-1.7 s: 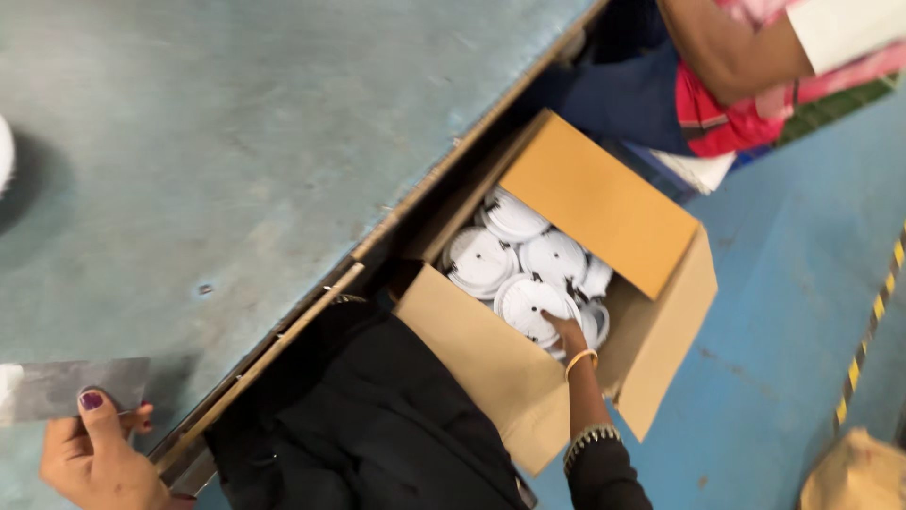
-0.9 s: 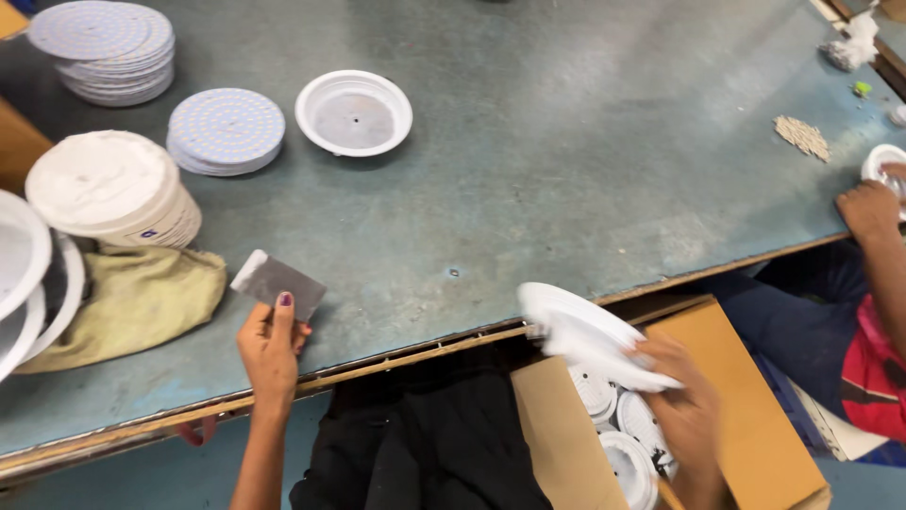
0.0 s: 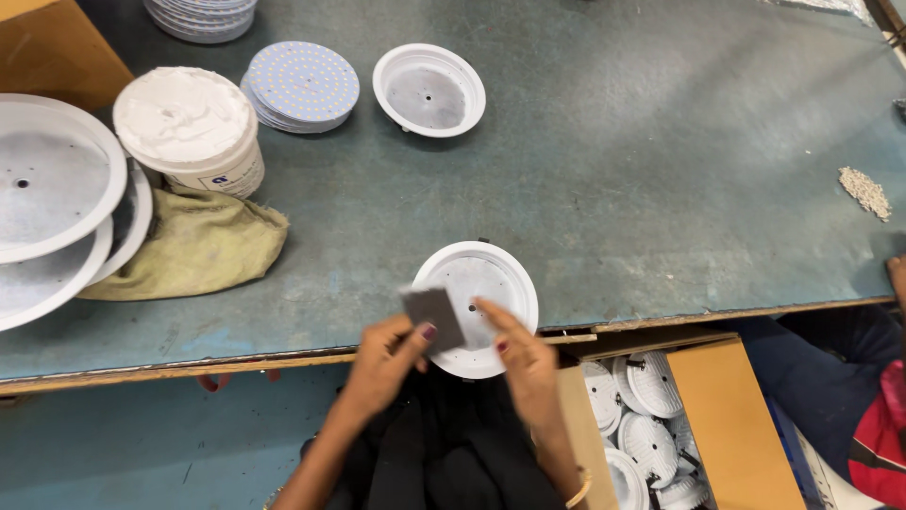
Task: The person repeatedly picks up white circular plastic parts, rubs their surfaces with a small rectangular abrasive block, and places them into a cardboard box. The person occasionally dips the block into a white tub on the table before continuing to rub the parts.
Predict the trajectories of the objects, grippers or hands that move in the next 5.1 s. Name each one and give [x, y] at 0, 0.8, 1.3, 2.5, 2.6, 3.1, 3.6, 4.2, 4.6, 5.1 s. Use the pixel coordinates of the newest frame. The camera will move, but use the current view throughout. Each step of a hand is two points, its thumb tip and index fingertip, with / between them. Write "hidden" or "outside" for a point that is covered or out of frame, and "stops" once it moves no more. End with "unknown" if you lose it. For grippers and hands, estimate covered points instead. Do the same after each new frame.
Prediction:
small rectangular metal scraper: [435, 320] [564, 294] [545, 335] [532, 333] [530, 317] [386, 119] [187, 80] [216, 109] [192, 90] [206, 95]
white round lamp housing: [473, 309] [473, 309] [468, 311] [456, 308] [448, 298] [401, 235] stops
left hand: [425, 324]/[426, 341] [428, 279]/[429, 269] [429, 279]/[438, 253] [416, 261]/[437, 245] [394, 247]/[431, 234] [356, 211]/[372, 203] [357, 205]/[381, 197] stops
right hand: [503, 335]/[490, 306] [564, 312]/[550, 296] [546, 351]/[541, 332] [535, 346]/[530, 321] [532, 331]/[528, 308] [397, 130]/[403, 127] [211, 86]/[165, 81] [224, 107]/[201, 95] [193, 91]/[170, 56] [209, 95]/[202, 68]

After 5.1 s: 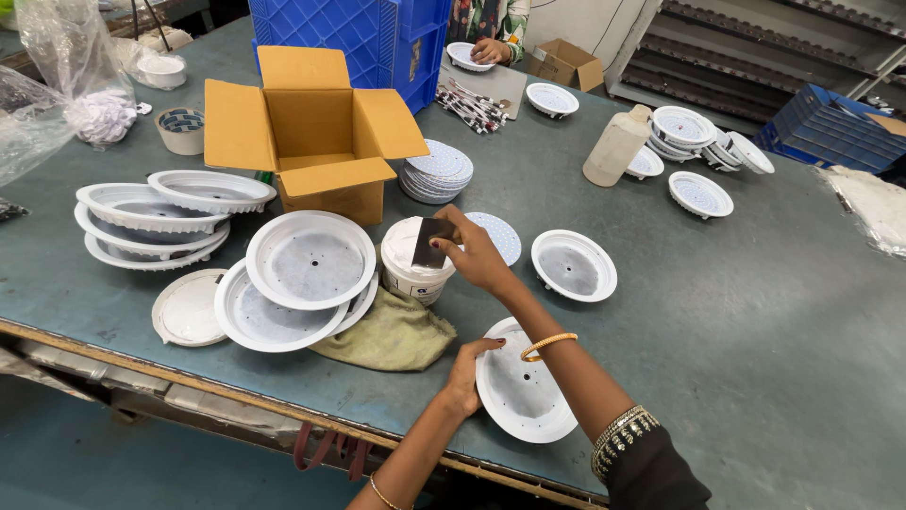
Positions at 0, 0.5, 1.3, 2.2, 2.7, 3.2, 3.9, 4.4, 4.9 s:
small rectangular metal scraper: [432, 242] [459, 231] [562, 346] [558, 381] [561, 379] [564, 377] [558, 368] [560, 374] [557, 379]
right hand: [433, 243]/[437, 227] [463, 231]/[476, 221] [571, 354]/[564, 337] [563, 391]/[558, 369] [566, 388]/[563, 368] [568, 386]/[565, 366] [561, 360]/[561, 345] [564, 384]/[561, 366] [563, 388]/[559, 369]

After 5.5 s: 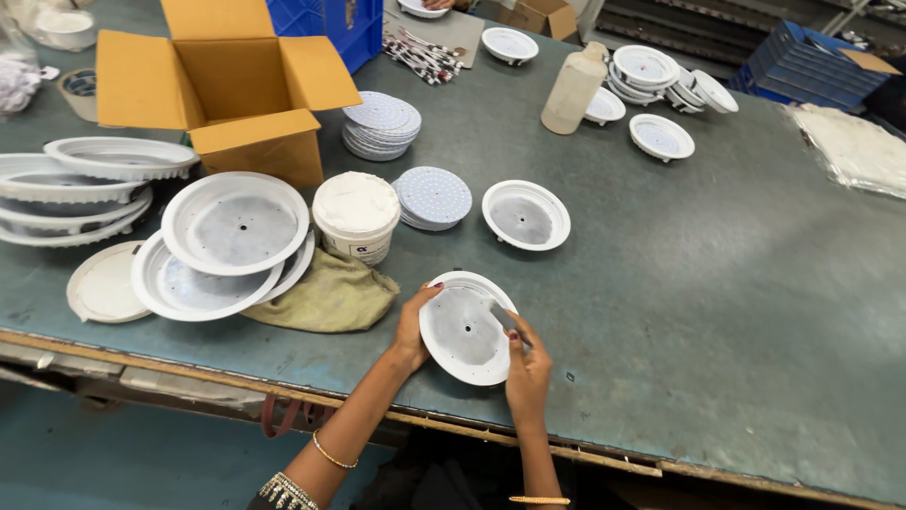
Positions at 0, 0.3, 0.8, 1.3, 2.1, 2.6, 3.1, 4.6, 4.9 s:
small rectangular metal scraper: [508, 323] [483, 315] [490, 355] [548, 350] [508, 406] [555, 399] [516, 441] [543, 407] [552, 379]
white round lamp housing: [469, 327] [471, 328] [472, 336] [512, 377] [520, 376] [519, 377] [521, 393] [513, 400] [522, 412]
left hand: [438, 288]/[450, 282] [438, 287]/[452, 284] [441, 293]/[461, 288] [506, 356]/[502, 326] [512, 337]/[512, 320] [515, 336]/[513, 320] [521, 379]/[512, 347] [499, 393]/[489, 360] [513, 413]/[500, 373]
right hand: [512, 332]/[509, 315] [495, 339]/[483, 315] [503, 370]/[492, 348] [547, 343]/[539, 353] [514, 414]/[498, 379] [551, 400]/[542, 375] [510, 441]/[511, 419] [537, 402]/[542, 406] [547, 375]/[542, 383]

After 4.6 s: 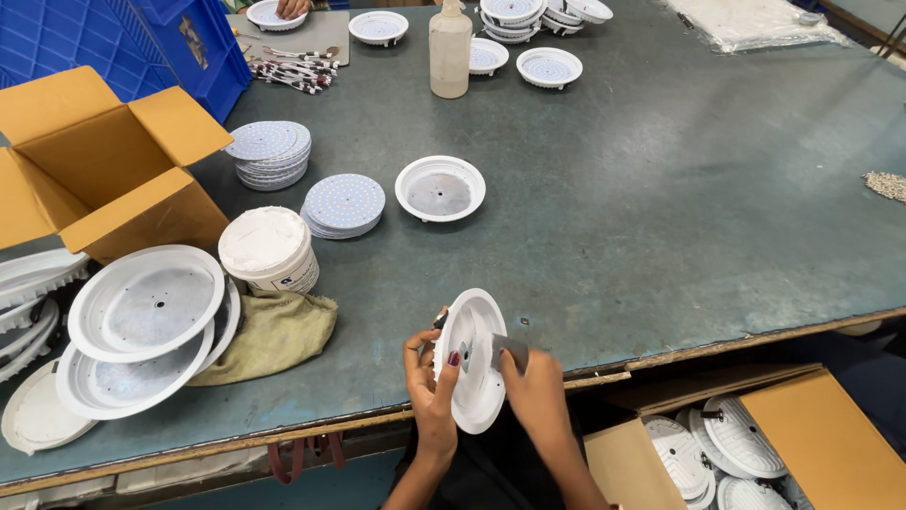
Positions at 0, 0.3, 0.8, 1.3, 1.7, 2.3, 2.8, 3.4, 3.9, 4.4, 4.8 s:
small rectangular metal scraper: [510, 354] [506, 327] [505, 327] [480, 378] [519, 361] [493, 333] [517, 367] [520, 350] [512, 371] [446, 350] [425, 251]
white round lamp housing: [471, 360] [482, 367] [478, 362] [484, 351] [480, 348] [484, 352] [484, 351] [485, 355] [482, 354] [471, 338] [437, 318]
left hand: [456, 359]/[439, 333] [473, 371]/[453, 341] [458, 353]/[448, 330] [461, 331]/[455, 315] [447, 322]/[448, 310] [466, 337]/[455, 316] [459, 335]/[450, 315] [461, 342]/[451, 322] [456, 343]/[448, 322] [426, 320]/[429, 309] [387, 292]/[410, 285]
right hand: [502, 352]/[510, 354] [499, 325]/[500, 334] [497, 328]/[502, 329] [484, 391]/[467, 364] [521, 372]/[508, 344] [498, 350]/[485, 327] [513, 371]/[497, 346] [515, 358]/[508, 338] [506, 377]/[505, 363] [455, 368]/[442, 337] [429, 258]/[425, 246]

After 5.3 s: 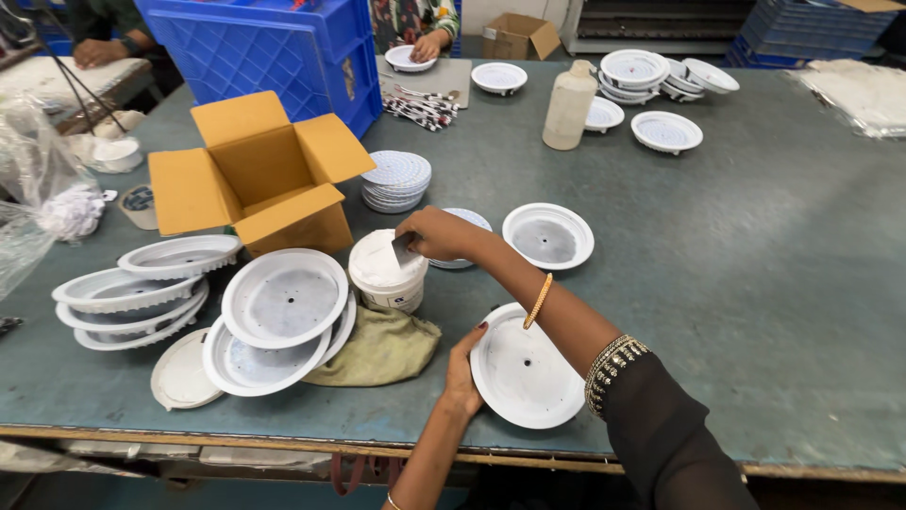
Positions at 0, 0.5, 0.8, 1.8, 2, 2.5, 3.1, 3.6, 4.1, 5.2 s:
small rectangular metal scraper: [403, 249] [401, 255] [395, 252] [452, 240] [522, 267] [546, 331] [537, 351] [544, 328] [533, 396] [607, 369]
white round lamp housing: [528, 364] [526, 364] [528, 364] [527, 363] [527, 363] [528, 364] [530, 363] [530, 364] [531, 363] [562, 365]
left hand: [483, 327]/[502, 323] [484, 328]/[500, 323] [485, 328]/[499, 323] [475, 321]/[504, 321] [470, 321]/[501, 321] [480, 326]/[506, 321] [485, 326]/[507, 320] [489, 329]/[508, 323] [488, 329]/[507, 320] [511, 316]/[510, 317]
right hand: [412, 249]/[396, 239] [405, 262]/[398, 254] [398, 259]/[389, 242] [452, 242]/[457, 227] [524, 272]/[517, 259] [541, 333]/[541, 321] [540, 364]/[526, 343] [541, 335]/[534, 318] [554, 404]/[531, 387] [616, 364]/[604, 351]

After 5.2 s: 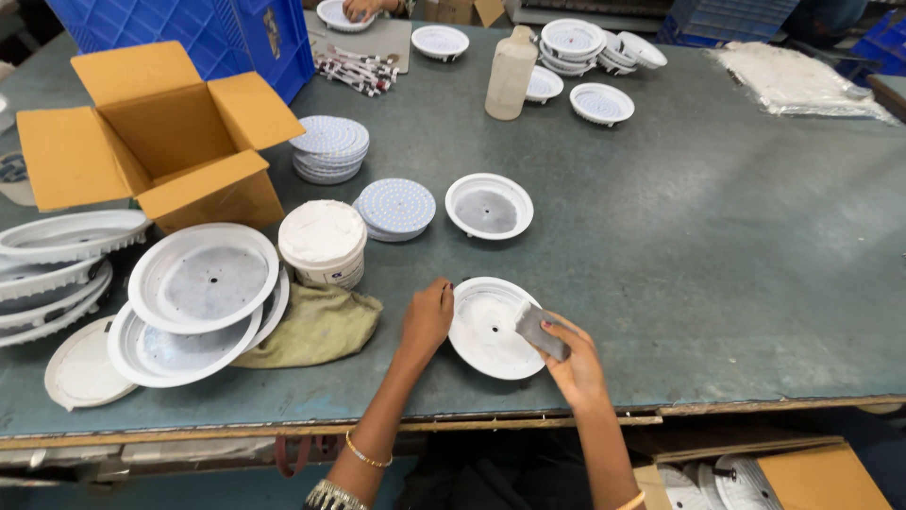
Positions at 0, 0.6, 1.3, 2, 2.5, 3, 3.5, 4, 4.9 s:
small rectangular metal scraper: [542, 331] [586, 339] [517, 314] [393, 342] [339, 239] [353, 227] [396, 225] [419, 317] [460, 329]
round LED board with metal back: [396, 204] [400, 199] [525, 339] [379, 331] [376, 339] [377, 338] [378, 339] [379, 337] [398, 340]
left hand: [452, 286]/[451, 287] [443, 202]/[386, 160] [455, 339]/[515, 315] [333, 330]/[395, 297] [333, 334]/[400, 299] [334, 334]/[404, 302] [332, 332]/[401, 299] [332, 337]/[390, 306] [356, 349]/[401, 306]
right hand: [550, 326]/[539, 315] [601, 337]/[588, 324] [526, 345]/[527, 304] [421, 352]/[393, 330] [359, 237]/[334, 239] [364, 226]/[349, 219] [399, 227]/[394, 215] [418, 333]/[408, 303] [458, 331]/[449, 324]

